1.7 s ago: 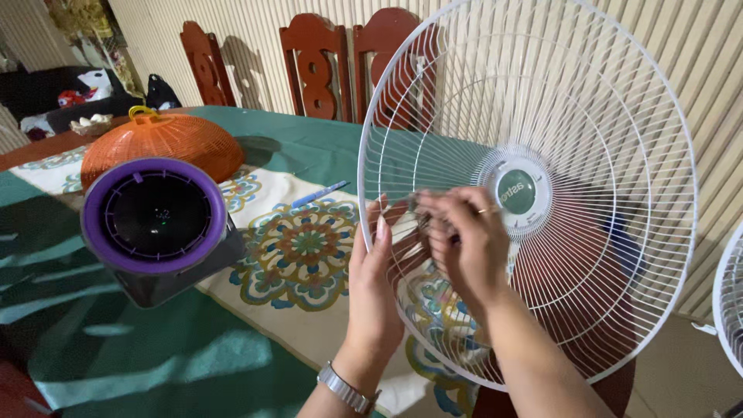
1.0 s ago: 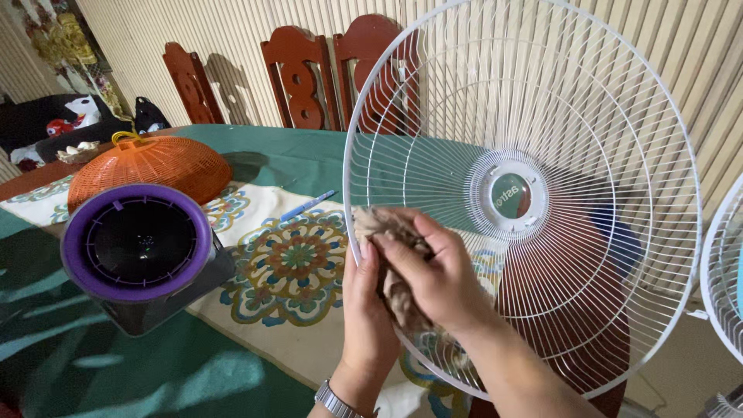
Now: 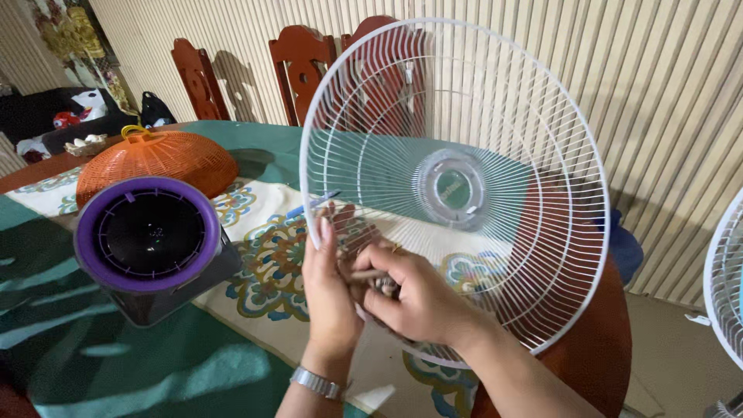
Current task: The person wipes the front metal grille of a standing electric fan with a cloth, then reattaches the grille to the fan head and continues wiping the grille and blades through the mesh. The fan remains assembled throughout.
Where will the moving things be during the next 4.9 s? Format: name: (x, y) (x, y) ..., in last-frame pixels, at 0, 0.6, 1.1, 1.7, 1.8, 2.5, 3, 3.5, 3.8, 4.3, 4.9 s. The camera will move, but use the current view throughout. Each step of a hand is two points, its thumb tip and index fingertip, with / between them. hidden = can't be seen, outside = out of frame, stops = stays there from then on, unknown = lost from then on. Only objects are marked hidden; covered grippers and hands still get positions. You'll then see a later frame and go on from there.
white wire front fan grille: (453, 192) (426, 187) (460, 210) (474, 192) (465, 195) (456, 190) (448, 190) (426, 217) (433, 181) (462, 205) (384, 130)
brown patterned cloth: (374, 282) (364, 298) (381, 263) (440, 216) (395, 226) (363, 269) (386, 230) (427, 328) (408, 301) (425, 240) (500, 271)
left hand: (324, 225)/(343, 207) (327, 228)/(326, 197) (339, 232)/(336, 201) (358, 232)/(339, 197) (346, 229)/(332, 197) (325, 228)/(316, 192) (320, 227)/(312, 193) (317, 233)/(318, 210) (380, 245)/(341, 196) (346, 237)/(349, 207) (282, 174)/(253, 126)
right hand: (363, 296)/(356, 273) (362, 325)/(369, 301) (370, 257)/(371, 230) (444, 203)/(438, 207) (417, 218)/(403, 226) (358, 269)/(354, 259) (405, 222)/(389, 234) (430, 369)/(424, 333) (405, 333)/(391, 307) (430, 235)/(428, 225) (498, 246)/(512, 229)

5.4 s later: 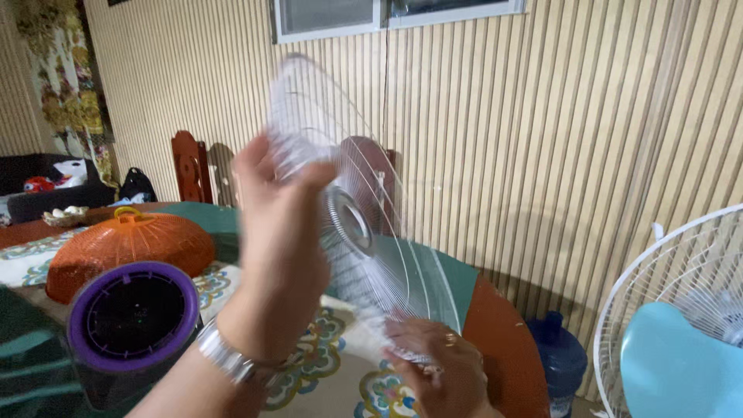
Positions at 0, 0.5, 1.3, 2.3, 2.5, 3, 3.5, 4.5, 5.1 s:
white wire front fan grille: (354, 223) (489, 295) (497, 304) (349, 282) (340, 274) (345, 280) (346, 283) (357, 299) (408, 267)
brown patterned cloth: hidden hidden hidden (512, 306) (419, 263) (380, 303) (394, 327) (499, 386) (499, 386)
left hand: (329, 168)/(281, 131) (331, 233)/(298, 249) (365, 198)/(364, 231) (307, 132)/(273, 152) (330, 155)/(273, 144) (336, 164)/(278, 170) (341, 164)/(287, 156) (338, 154)/(300, 164) (288, 289)/(279, 282)
right hand: (388, 349)/(394, 336) (687, 340)/(623, 331) (650, 361)/(626, 372) (513, 307)/(528, 288) (430, 278)/(438, 248) (376, 314)/(382, 303) (389, 328)/(390, 315) (496, 275)/(480, 286) (560, 286)/(540, 283)

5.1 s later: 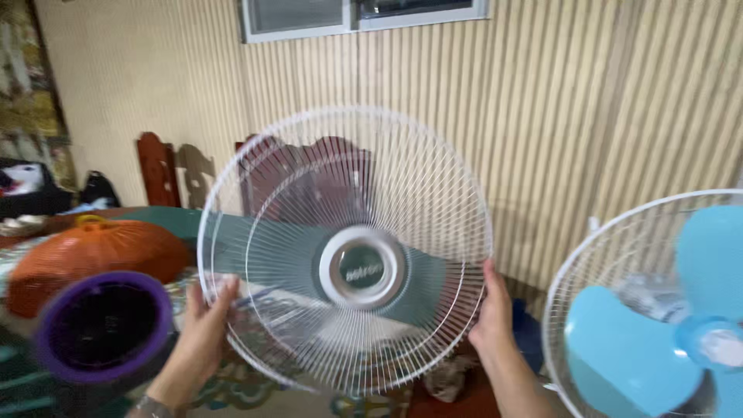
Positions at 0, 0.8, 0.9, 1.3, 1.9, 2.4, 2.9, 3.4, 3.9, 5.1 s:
white wire front fan grille: (352, 255) outside outside (740, 328) (691, 335) (709, 347) (742, 357) outside outside (688, 362)
left hand: (231, 283)/(223, 278) (603, 264)/(541, 235) (624, 283)/(564, 248) (638, 320)/(542, 283) (591, 322)/(515, 305) (573, 302)/(508, 284) (600, 309)/(536, 285) (641, 317)/(604, 297) (640, 297)/(607, 266) (520, 294)/(530, 312)
right hand: (489, 264)/(474, 262) outside outside outside outside outside outside outside outside outside

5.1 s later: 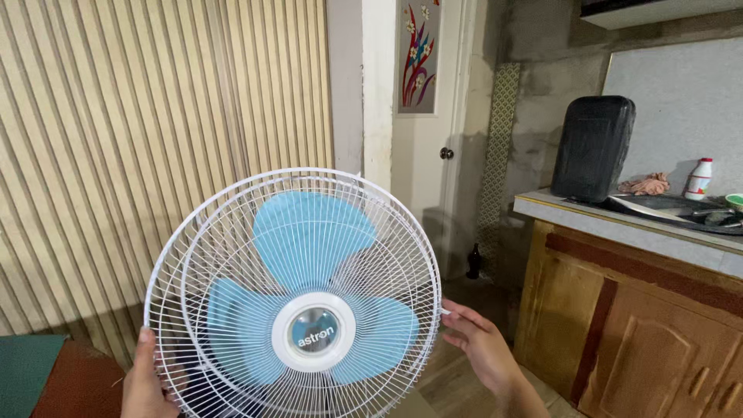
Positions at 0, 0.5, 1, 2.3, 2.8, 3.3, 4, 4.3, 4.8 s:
white wire front fan grille: (302, 313) (307, 301) (383, 313) (340, 285) (337, 296) (340, 282) (338, 298) (339, 292) (343, 293)
left hand: (145, 327)/(172, 338) (150, 309)/(183, 314) (252, 312)/(253, 338) (224, 293)/(214, 292) (222, 290)/(219, 292) (222, 286)/(212, 287) (229, 301)/(215, 300) (229, 301)/(214, 296) (209, 293)/(220, 299)
right hand: (455, 310)/(443, 300) (470, 287)/(454, 287) (508, 295)/(485, 293) (432, 262)/(437, 252) (428, 277)/(461, 271) (435, 266)/(457, 253) (430, 282)/(448, 264) (432, 281)/(453, 263) (430, 280)/(443, 269)

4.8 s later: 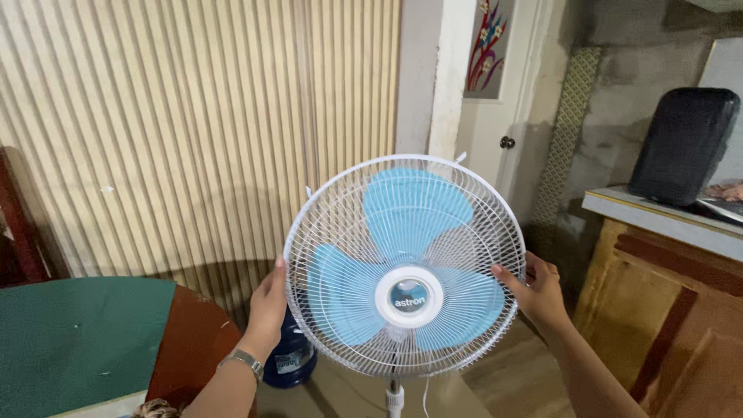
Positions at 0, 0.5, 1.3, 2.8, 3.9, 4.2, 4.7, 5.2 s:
white wire front fan grille: (405, 274) (405, 274) (407, 279) (402, 274) (399, 257) stops
left hand: (281, 263)/(285, 270) (288, 265)/(286, 263) (312, 255)/(284, 252) (325, 263)/(289, 247) (362, 183)/(350, 164) (366, 189)/(350, 167) (393, 224)/(346, 170) (392, 225)/(350, 172)
right hand: (495, 269)/(506, 259) (494, 267)/(513, 257) (494, 276)/(510, 278) (489, 277)/(514, 275) (418, 212)/(439, 159) (450, 188)/(462, 176) (448, 189)/(457, 185) (449, 191)/(457, 162)

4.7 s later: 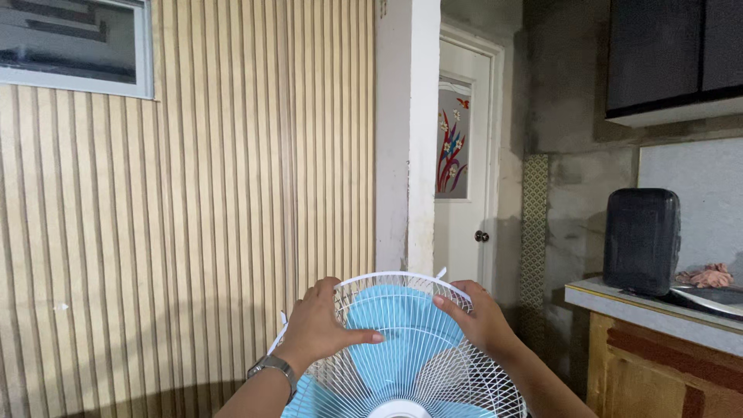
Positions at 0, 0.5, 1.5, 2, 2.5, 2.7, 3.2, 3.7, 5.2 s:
white wire front fan grille: (397, 381) (399, 384) (399, 383) (398, 384) (395, 399) (396, 399) (399, 395) (398, 394) (387, 403)
left hand: (385, 343)/(335, 283) (384, 344)/(339, 286) (385, 343)/(335, 287) (390, 369)/(361, 266) (396, 369)/(366, 275) (396, 368)/(367, 274) (398, 369)/(371, 276) (401, 368)/(372, 278) (377, 370)/(364, 272)
right hand: (438, 300)/(447, 294) (439, 304)/(443, 271) (435, 322)/(456, 283) (440, 330)/(460, 303) (432, 331)/(451, 285) (424, 322)/(447, 285) (426, 326)/(450, 286) (455, 283)/(447, 296) (453, 290)/(439, 311)

